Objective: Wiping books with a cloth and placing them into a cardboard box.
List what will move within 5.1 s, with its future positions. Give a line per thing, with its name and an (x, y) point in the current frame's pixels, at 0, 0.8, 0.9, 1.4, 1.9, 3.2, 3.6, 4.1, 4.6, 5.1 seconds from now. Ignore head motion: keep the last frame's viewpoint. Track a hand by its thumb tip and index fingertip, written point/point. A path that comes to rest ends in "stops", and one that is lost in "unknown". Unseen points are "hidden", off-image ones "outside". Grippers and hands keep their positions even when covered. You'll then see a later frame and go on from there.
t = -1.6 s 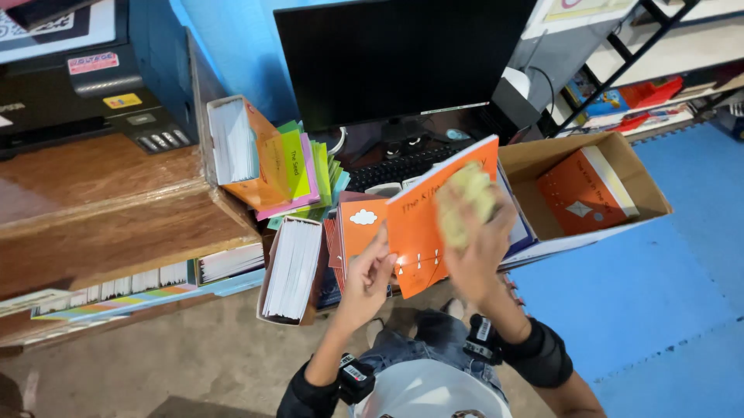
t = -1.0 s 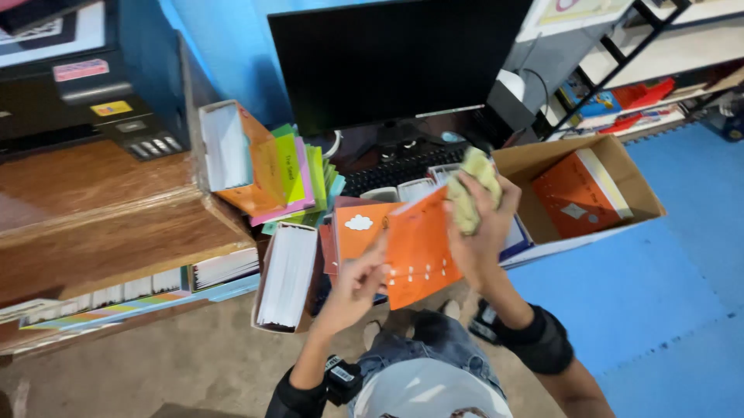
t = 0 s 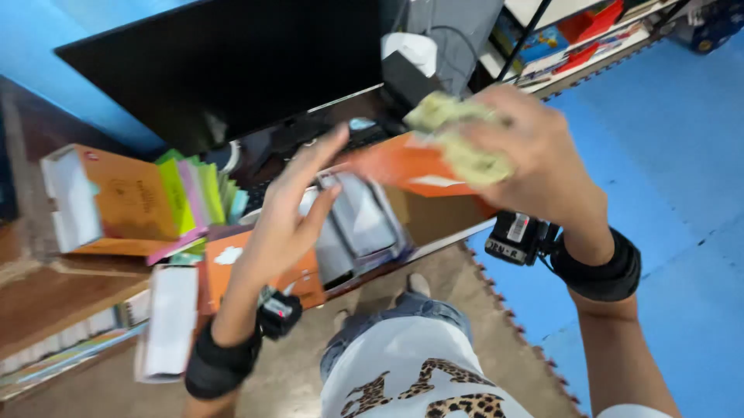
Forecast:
yellow-green cloth: (463, 137) (474, 141) (470, 141) (498, 127) (523, 120) (543, 139) (538, 147) (553, 147) (482, 164) (357, 227)
orange kite book: (413, 165) (475, 178) (474, 180) (467, 180) (486, 173) (480, 190) (476, 187) (484, 181) stops
orange kite book: (263, 272) (263, 272) (263, 272) (263, 272) (263, 272) (263, 272) (263, 272) (263, 272) (247, 274) (277, 299)
left hand: (336, 188)/(341, 138) (452, 142)/(446, 162) (451, 142)/(447, 162) (456, 145)/(455, 153) (479, 138)/(472, 143) (472, 180)/(469, 178) (465, 162)/(459, 159) (439, 172)/(423, 157) (245, 284)/(194, 285) (251, 324)/(230, 311)
right hand: (457, 165)/(451, 136) (468, 149)/(470, 133) (464, 151)/(468, 134) (494, 133)/(500, 119) (517, 123)/(524, 110) (530, 148)/(540, 129) (528, 157)/(537, 135) (541, 158)/(555, 134) (474, 180)/(481, 152) (355, 242)/(354, 211)

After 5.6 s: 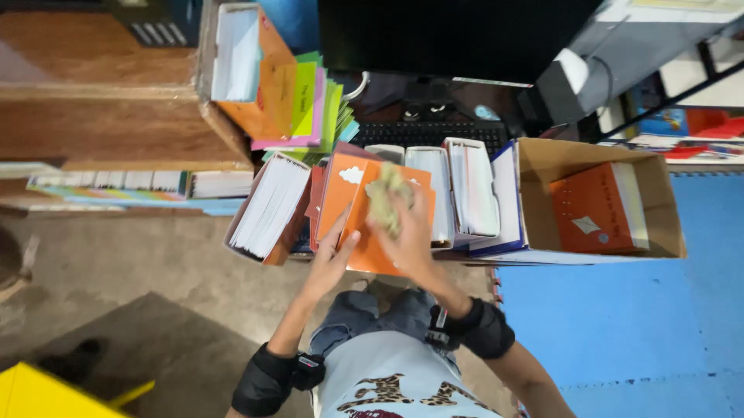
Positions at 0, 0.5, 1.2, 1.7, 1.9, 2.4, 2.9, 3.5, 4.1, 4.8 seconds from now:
yellow-green cloth: (388, 197) (414, 200) (377, 238) (375, 222) (388, 242) (509, 189) (425, 225) (474, 214) (522, 208) outside
orange kite book: (374, 217) (408, 218) (395, 207) (384, 213) (382, 214) (400, 229) (393, 215) (432, 220) (491, 205) outside
left hand: (353, 233)/(348, 205) (357, 217)/(369, 192) (341, 210)/(358, 186) (342, 213)/(355, 183) (327, 205)/(350, 177) (353, 255)/(359, 207) (354, 260)/(361, 211) (379, 262)/(397, 223) (410, 240)/(434, 211) (574, 111)/(540, 78)
right hand: (371, 223)/(384, 195) (394, 226)/(406, 192) (376, 266)/(374, 236) (359, 261)/(368, 217) (379, 259)/(378, 240) (459, 209)/(499, 183) (412, 243)/(418, 217) (445, 233)/(458, 213) (482, 229)/(499, 200) (724, 206)/outside

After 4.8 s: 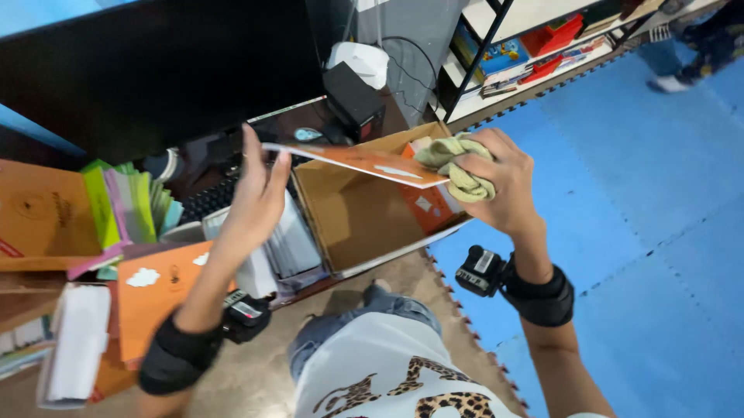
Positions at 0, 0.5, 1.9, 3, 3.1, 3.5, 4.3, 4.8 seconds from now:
yellow-green cloth: (459, 166) (471, 180) (429, 210) (455, 194) (469, 189) (494, 187) (445, 226) (433, 215)
orange kite book: (358, 164) (410, 129) (425, 172) (421, 176) (426, 192) (429, 189) (421, 178) (411, 186)
left hand: (285, 156)/(254, 132) (388, 122)/(396, 115) (431, 175)/(417, 179) (428, 173)/(410, 161) (427, 171)/(407, 157) (425, 167)/(407, 157) (416, 168)/(408, 167) (319, 175)/(306, 164)
right hand: (448, 185)/(458, 165) (457, 190)/(470, 172) (431, 225)/(432, 198) (448, 207)/(459, 187) (461, 200)/(476, 181) (486, 191)/(498, 181) (443, 206)/(449, 206) (433, 211)/(439, 193)

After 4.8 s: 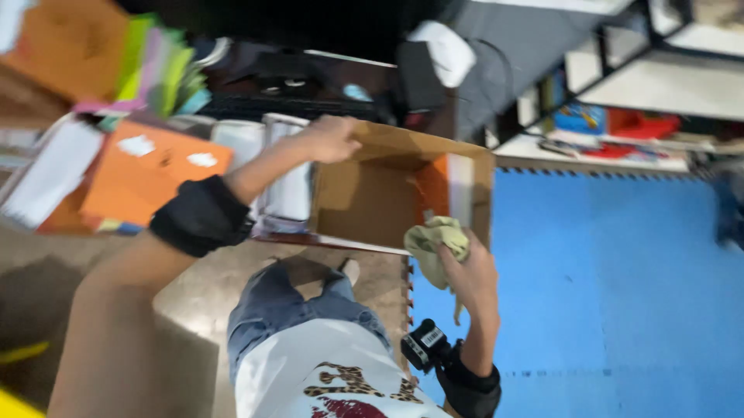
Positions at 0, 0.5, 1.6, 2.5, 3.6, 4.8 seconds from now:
yellow-green cloth: (435, 246) (347, 205) (204, 166) (160, 163) (193, 173) (53, 170)
orange kite book: (153, 176) (196, 175) (141, 182) (50, 153) (50, 151) (148, 170)
left hand: (356, 146)/(350, 129) (180, 178)/(124, 138) (128, 172)/(131, 142) (43, 154)/(60, 125) (42, 187)/(12, 117) (121, 186)/(150, 179)
right hand: (437, 244)/(453, 229) (334, 215)/(360, 190) (191, 176)/(202, 155) (154, 182)/(146, 149) (152, 187)/(186, 150) (76, 197)/(39, 150)

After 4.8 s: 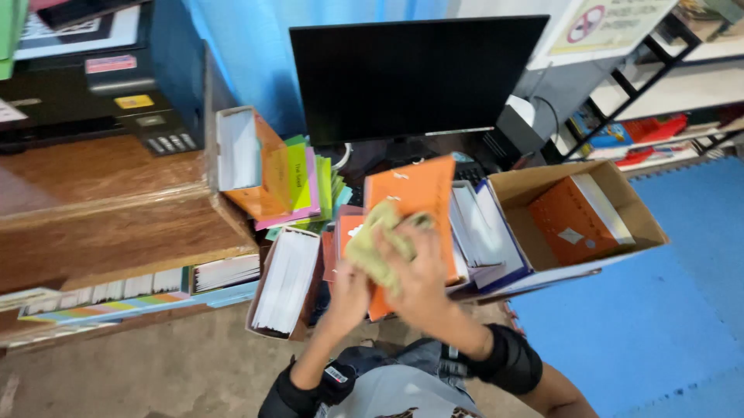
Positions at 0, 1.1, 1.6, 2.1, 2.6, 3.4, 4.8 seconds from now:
yellow-green cloth: (381, 244) (702, 135) (608, 185) (557, 208) (559, 206) (575, 207) (498, 251)
orange kite book: (409, 232) (609, 103) (591, 196) (547, 229) (547, 221) (541, 227) (586, 213)
orange kite book: (352, 242) (352, 242) (352, 242) (352, 242) (352, 242) (352, 242) (367, 256)
left hand: (369, 260)/(379, 250) (525, 120)/(520, 92) (578, 143)/(551, 149) (530, 203)/(522, 203) (524, 202)/(515, 202) (528, 195)/(520, 199) (331, 272)/(289, 257)
right hand: (388, 265)/(386, 225) (646, 151)/(653, 124) (604, 196)/(604, 181) (558, 218)/(564, 206) (562, 223)/(569, 202) (584, 221)/(590, 205) (520, 253)/(496, 235)

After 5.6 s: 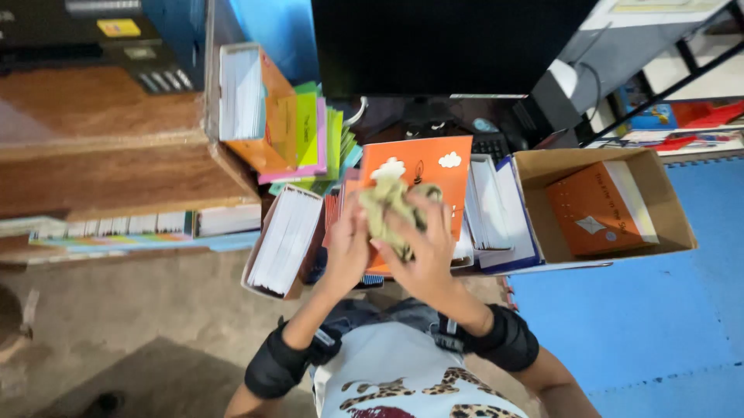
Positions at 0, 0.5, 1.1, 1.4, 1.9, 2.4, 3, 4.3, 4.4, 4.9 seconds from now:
yellow-green cloth: (393, 214) (389, 236) (428, 247) (455, 205) (449, 194) (523, 234) (484, 189) (435, 234) (441, 251) (740, 178)
orange kite book: (414, 203) (409, 204) (428, 214) (430, 237) (408, 229) (422, 233) (418, 215) (471, 225) (489, 203) (649, 187)
left hand: (367, 213)/(367, 190) (352, 214)/(363, 193) (370, 222)/(382, 201) (385, 233)/(395, 213) (377, 236)/(385, 207) (365, 226)/(351, 180) (385, 258)/(380, 206) (402, 264)/(414, 226) (411, 256)/(424, 219) (545, 191)/(579, 164)
right hand: (389, 237)/(399, 203) (390, 254)/(386, 225) (419, 267)/(422, 234) (443, 230)/(456, 194) (430, 212)/(453, 174) (484, 240)/(499, 207) (458, 221)/(461, 180) (421, 257)/(440, 232) (435, 271)/(444, 247) (718, 203)/(739, 169)

